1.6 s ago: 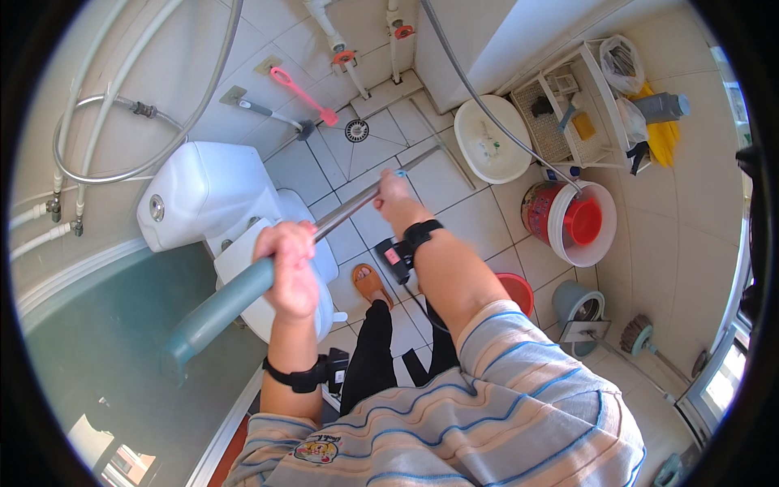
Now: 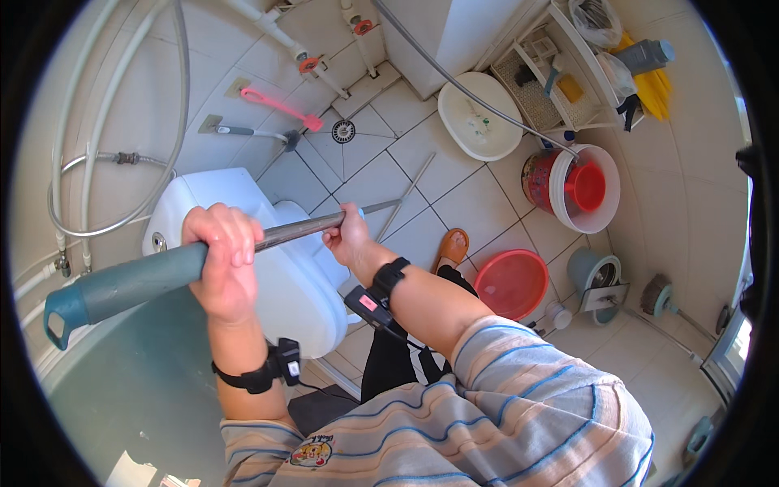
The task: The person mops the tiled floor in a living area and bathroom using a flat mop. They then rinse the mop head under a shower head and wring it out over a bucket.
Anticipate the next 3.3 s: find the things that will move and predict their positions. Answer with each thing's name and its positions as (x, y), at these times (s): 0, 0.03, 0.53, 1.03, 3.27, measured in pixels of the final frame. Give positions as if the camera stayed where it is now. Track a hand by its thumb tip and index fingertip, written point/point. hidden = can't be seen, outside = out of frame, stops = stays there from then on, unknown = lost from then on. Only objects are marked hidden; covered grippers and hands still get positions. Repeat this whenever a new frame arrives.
floor squeegee with metal pole and teal grip: (302, 228) (306, 224) (332, 205) (659, 231) hidden
left hand: (221, 262)/(219, 267) (213, 252)/(217, 259) (255, 318)/(246, 292) (614, 278)/(582, 242) (371, 395)/(370, 392)
right hand: (339, 200)/(336, 214) (337, 198)/(334, 212) (350, 171)/(335, 196) (493, 219)/(507, 189) unknown

